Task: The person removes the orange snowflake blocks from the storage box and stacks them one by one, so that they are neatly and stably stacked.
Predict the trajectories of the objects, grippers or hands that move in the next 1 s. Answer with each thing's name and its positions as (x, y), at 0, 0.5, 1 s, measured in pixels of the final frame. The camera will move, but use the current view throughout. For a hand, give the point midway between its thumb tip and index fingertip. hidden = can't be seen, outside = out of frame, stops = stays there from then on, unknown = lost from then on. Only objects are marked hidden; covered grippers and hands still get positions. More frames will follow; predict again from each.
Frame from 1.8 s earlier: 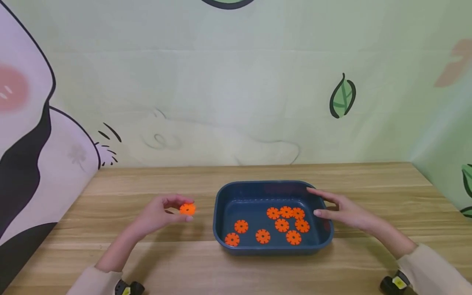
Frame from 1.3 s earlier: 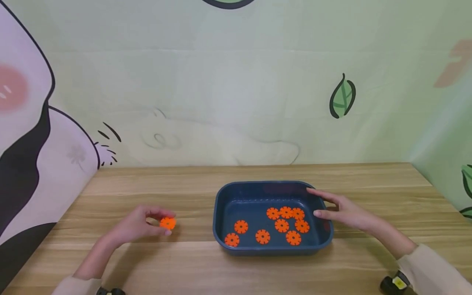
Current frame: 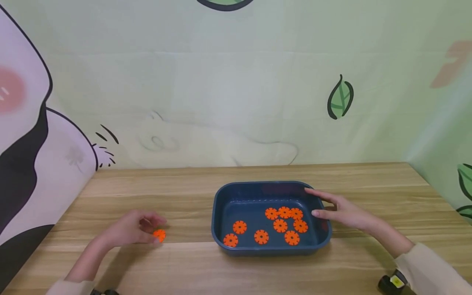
left hand: (168, 226) (185, 216) (213, 211)

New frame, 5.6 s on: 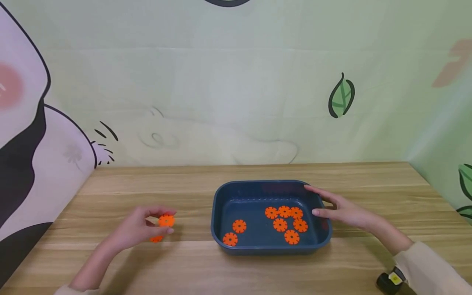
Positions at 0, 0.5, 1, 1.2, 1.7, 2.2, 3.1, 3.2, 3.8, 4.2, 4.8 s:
orange snowflake block: (167, 220) (155, 227) (157, 232) stops
left hand: (177, 216) (167, 222) (168, 227) (168, 228) (168, 224) (190, 213) (262, 214) (269, 216) (291, 226) (291, 228) (287, 231)

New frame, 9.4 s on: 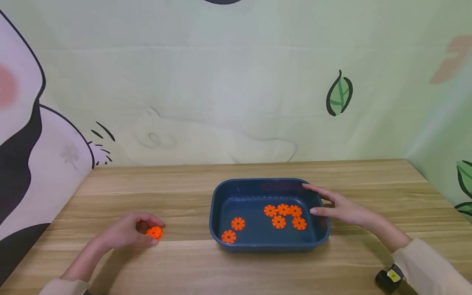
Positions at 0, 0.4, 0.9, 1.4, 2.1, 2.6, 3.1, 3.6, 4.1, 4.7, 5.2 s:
orange snowflake block: (238, 224) (238, 224) (238, 224) (238, 224) (238, 224) (240, 224) (241, 228) (242, 219) (214, 217) (176, 222) (157, 224)
left hand: (165, 227) (166, 218) (191, 209) (225, 206) (243, 215) (236, 220) (238, 222) (244, 217) (219, 214) (185, 216) (168, 218)

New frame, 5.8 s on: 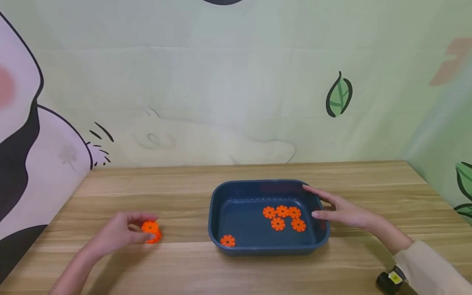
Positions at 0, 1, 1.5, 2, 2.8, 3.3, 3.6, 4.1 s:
orange snowflake block: (227, 241) (227, 241) (227, 241) (227, 241) (227, 241) (227, 241) (231, 242) (239, 236)
left hand: (160, 221) (162, 228) (162, 222) (190, 215) (232, 217) (236, 228) (231, 229) (235, 230)

